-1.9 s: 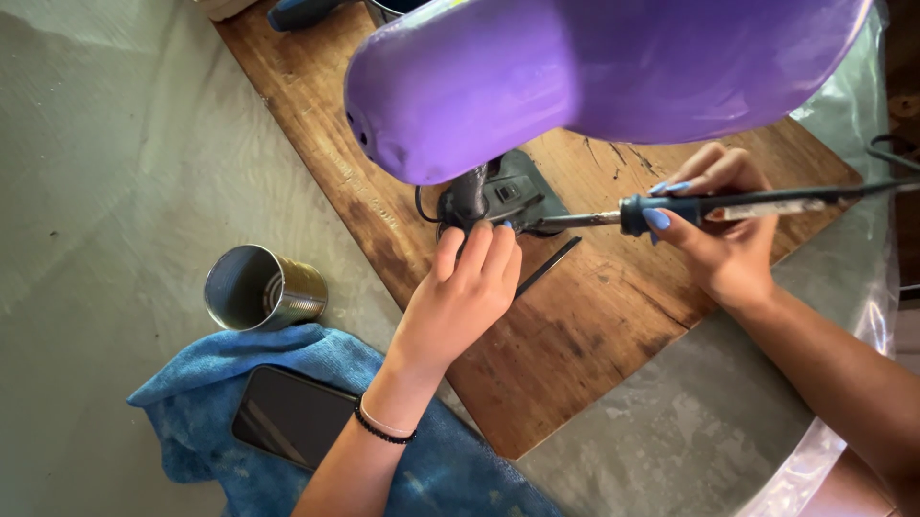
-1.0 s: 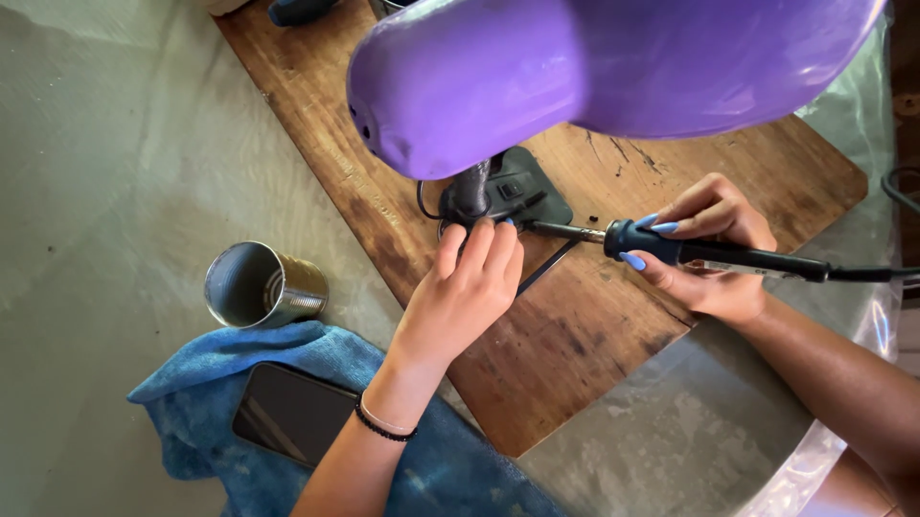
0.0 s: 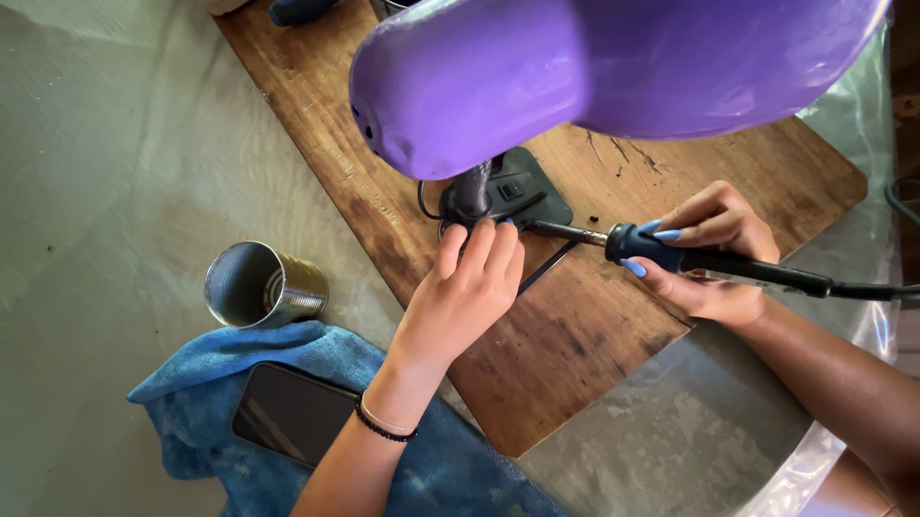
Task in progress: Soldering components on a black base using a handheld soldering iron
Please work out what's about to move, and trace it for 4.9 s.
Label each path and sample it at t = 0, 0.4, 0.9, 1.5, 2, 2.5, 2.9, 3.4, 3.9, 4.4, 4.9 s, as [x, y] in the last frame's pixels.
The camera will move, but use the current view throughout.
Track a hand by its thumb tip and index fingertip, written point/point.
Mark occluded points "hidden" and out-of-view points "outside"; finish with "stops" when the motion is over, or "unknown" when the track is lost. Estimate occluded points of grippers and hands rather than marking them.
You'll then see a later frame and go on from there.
blue and black soldering iron: [676, 257] [680, 256] [680, 259] [679, 256] [750, 181] [698, 200] [689, 201] [686, 207] [673, 285] [668, 282] [674, 276]
right hand: [631, 262]/[666, 243] [637, 258]/[677, 244] [634, 262]/[682, 245] [634, 259]/[684, 242] [735, 159]/[777, 166] [670, 194]/[709, 189] [661, 199]/[698, 190] [657, 206]/[697, 193] [629, 283]/[675, 274] [623, 279]/[673, 269] [629, 270]/[677, 262]

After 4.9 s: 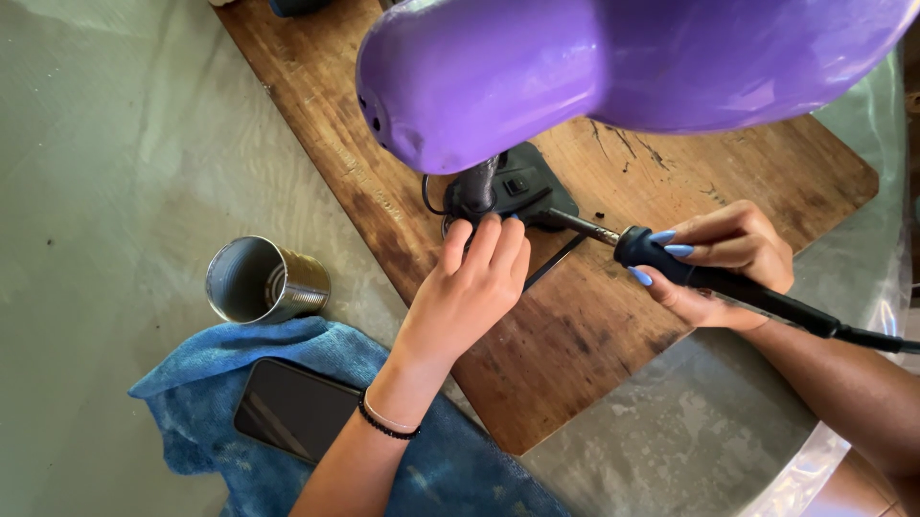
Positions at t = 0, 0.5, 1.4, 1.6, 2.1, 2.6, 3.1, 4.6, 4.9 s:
blue and black soldering iron: [683, 271] [677, 273] [697, 266] [688, 271] [685, 271] [681, 274] [680, 275] [739, 217] [826, 114]
right hand: [637, 266]/[686, 258] [633, 271]/[683, 261] [656, 263]/[700, 254] [643, 265]/[695, 257] [640, 265]/[690, 258] [638, 268]/[684, 260] [635, 270]/[681, 260] [715, 215]/[770, 208] [823, 88]/[844, 109]

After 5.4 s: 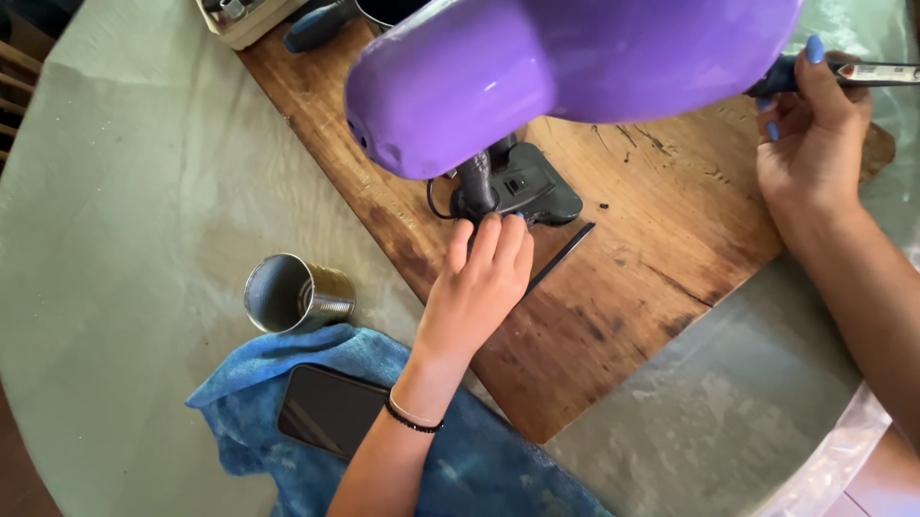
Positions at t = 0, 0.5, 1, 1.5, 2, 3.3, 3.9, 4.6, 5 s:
blue and black soldering iron: [805, 73] [801, 77] [732, 136] [687, 165] stops
right hand: [806, 46]/[822, 71] [798, 50]/[814, 70] [708, 133]/[720, 132] [664, 168]/[692, 151] [656, 174]/[686, 155] stops

